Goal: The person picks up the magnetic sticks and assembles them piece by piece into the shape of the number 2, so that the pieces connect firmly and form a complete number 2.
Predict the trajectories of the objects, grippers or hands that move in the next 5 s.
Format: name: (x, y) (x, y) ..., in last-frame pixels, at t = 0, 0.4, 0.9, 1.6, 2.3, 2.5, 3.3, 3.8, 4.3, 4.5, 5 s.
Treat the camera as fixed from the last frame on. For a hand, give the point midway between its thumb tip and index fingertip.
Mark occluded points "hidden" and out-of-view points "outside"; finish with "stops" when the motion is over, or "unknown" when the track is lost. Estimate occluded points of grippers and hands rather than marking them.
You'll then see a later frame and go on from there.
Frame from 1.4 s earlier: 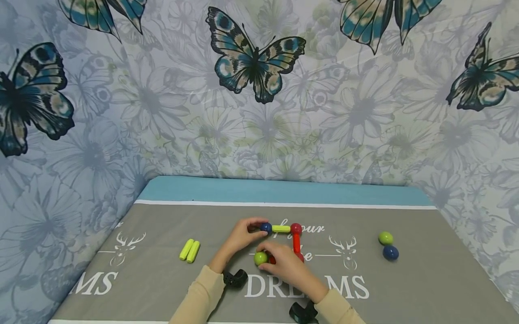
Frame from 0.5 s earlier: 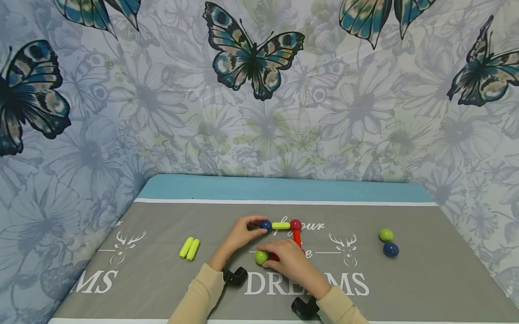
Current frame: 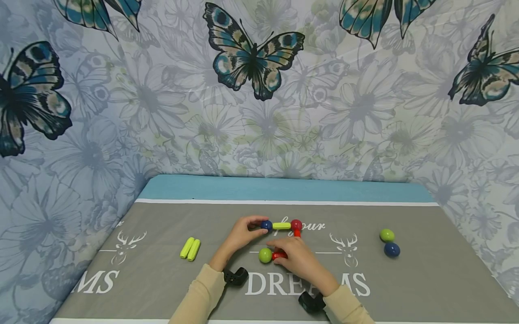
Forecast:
yellow-green magnetic stick: (187, 248) (187, 248) (187, 248) (187, 248) (185, 247) (185, 247) (237, 263) (256, 271) (262, 272) stops

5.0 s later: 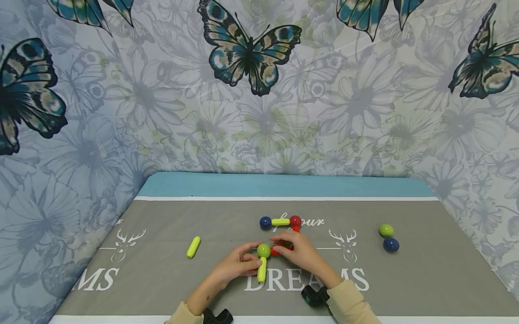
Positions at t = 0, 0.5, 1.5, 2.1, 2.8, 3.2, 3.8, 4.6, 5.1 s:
green magnetic ball: (386, 230) (385, 230) (384, 228) (331, 238) (271, 295) (264, 289) (263, 289) stops
right hand: (266, 243) (362, 210) (373, 223) (319, 236) (262, 290) (255, 286) (254, 284) (255, 288) (259, 286)

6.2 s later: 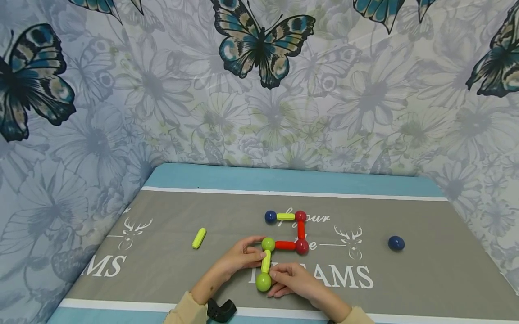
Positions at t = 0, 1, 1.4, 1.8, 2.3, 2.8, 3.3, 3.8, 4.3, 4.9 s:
yellow-green magnetic stick: (199, 238) (199, 238) (199, 238) (199, 238) (199, 238) (199, 237) (202, 239) (255, 250) (278, 282) (279, 286)
left hand: (260, 246) (257, 245) (257, 246) (255, 243) (198, 215) (192, 230) (197, 241) (248, 253) (272, 282) (273, 287)
right hand: (260, 275) (260, 268) (279, 246) (289, 244) stops

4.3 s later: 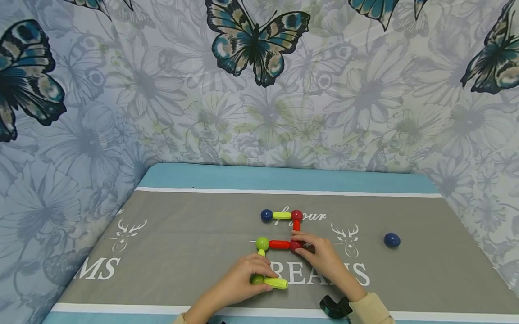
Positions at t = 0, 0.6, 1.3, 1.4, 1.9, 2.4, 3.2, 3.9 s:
blue magnetic ball: (392, 240) (392, 240) (392, 240) (392, 240) (392, 240) (391, 244) (313, 278) (300, 287)
right hand: (286, 245) (286, 245) (287, 244) (292, 237) (371, 235) (378, 242) (305, 277) (292, 286)

